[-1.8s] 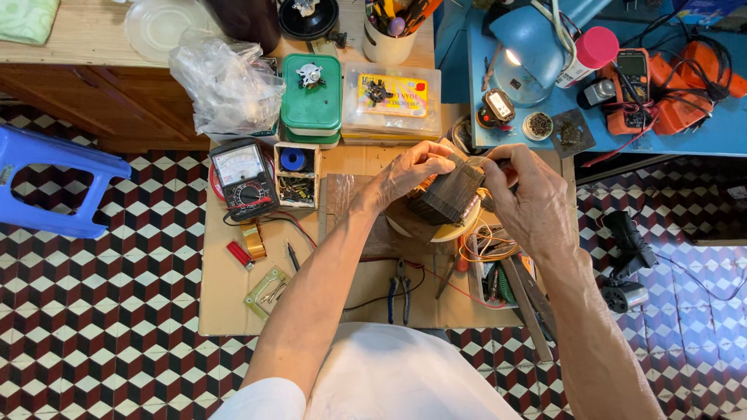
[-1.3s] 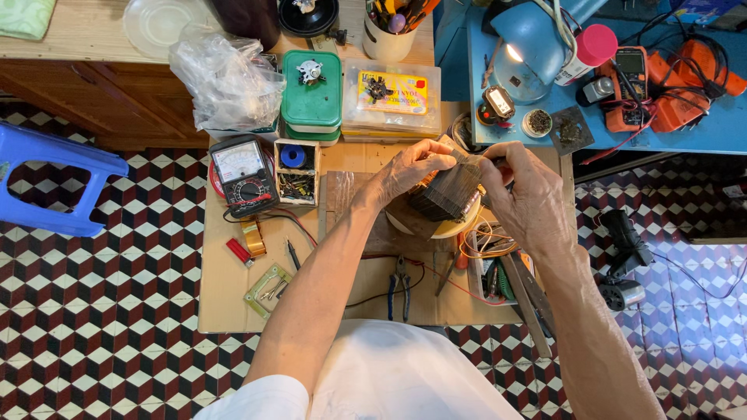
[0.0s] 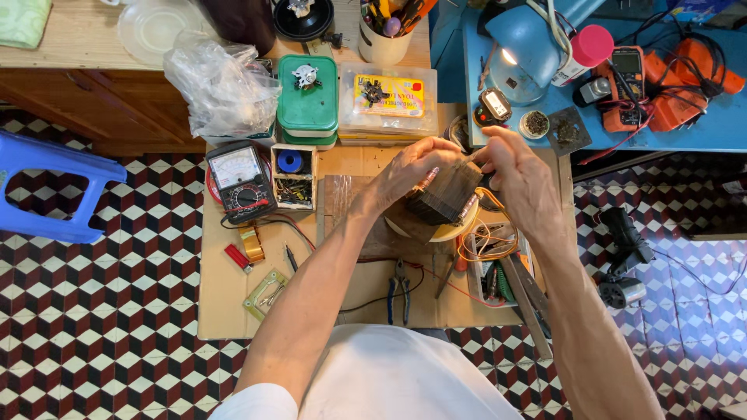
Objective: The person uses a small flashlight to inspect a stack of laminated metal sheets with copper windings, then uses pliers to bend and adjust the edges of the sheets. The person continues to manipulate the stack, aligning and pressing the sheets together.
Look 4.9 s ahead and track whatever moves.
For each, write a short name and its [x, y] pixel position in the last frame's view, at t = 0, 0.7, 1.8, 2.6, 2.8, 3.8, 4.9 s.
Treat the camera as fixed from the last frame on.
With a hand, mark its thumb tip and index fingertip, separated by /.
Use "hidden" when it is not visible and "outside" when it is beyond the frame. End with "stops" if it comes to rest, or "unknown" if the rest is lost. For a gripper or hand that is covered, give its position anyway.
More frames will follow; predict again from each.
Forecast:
laminated transformer core with copper windings: [447, 191] [473, 182] [460, 189] [454, 179] stops
thin flat metal lamination strip: [469, 157] [479, 155] [474, 162] [499, 146] [494, 148] [486, 146] [476, 148]
left hand: [451, 155]/[458, 155] [484, 153]/[477, 155] [470, 160]/[464, 165] [457, 143]/[464, 145] stops
right hand: [492, 143]/[487, 131] [492, 161]/[491, 162] [488, 175]/[494, 165] [518, 154]/[521, 146] [515, 148]/[520, 141] [501, 147]/[508, 140] [480, 149]/[491, 143]

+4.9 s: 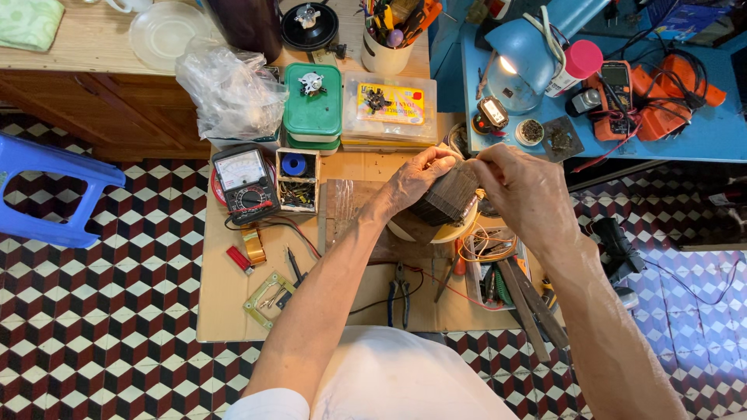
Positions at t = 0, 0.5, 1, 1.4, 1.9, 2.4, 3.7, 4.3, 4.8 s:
laminated transformer core with copper windings: [448, 194] [446, 195] [447, 198] [442, 205] [436, 208] [440, 208] [463, 190] [458, 196] [455, 205]
thin flat metal lamination strip: [468, 165] [465, 164] [467, 165] hidden hidden hidden [455, 176] [454, 175] [465, 182]
left hand: [449, 160]/[457, 162] [448, 160]/[456, 162] [445, 166]/[454, 165] [442, 171]/[450, 177] [442, 171]/[446, 177] [441, 172]/[447, 179] [465, 173]/[444, 176] [460, 183]/[447, 180] [457, 191]/[449, 190]
right hand: [472, 166]/[481, 160] [468, 168]/[482, 162] [477, 162]/[482, 150] [471, 182]/[469, 160] [457, 200]/[457, 171] [458, 201]/[456, 172] [468, 193]/[473, 183] [470, 193]/[473, 186] [490, 188]/[490, 187]

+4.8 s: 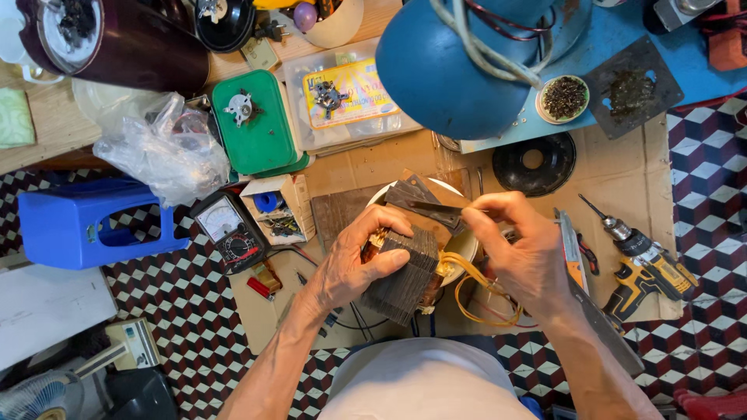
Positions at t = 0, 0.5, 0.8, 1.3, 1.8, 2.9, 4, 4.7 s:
laminated transformer core with copper windings: [405, 271] [414, 275] [402, 284] [410, 257] [408, 248] [415, 231] [416, 229] [413, 240]
thin flat metal lamination strip: [437, 209] [470, 258] [439, 276] [427, 263] [425, 257] [413, 252] [414, 255] [434, 269]
left hand: [403, 257]/[405, 236] [405, 272]/[417, 233] [418, 322]/[397, 236] [428, 297]/[383, 203] [435, 293]/[373, 203] [439, 267]/[382, 185] [428, 185]/[461, 156] [414, 201]/[446, 177]
right hand: [474, 217]/[478, 210] [499, 286]/[504, 253] [465, 292]/[475, 269] [444, 276]/[463, 255] [444, 271]/[463, 252] [421, 259]/[445, 251] [419, 268]/[442, 252] [450, 292]/[448, 252]

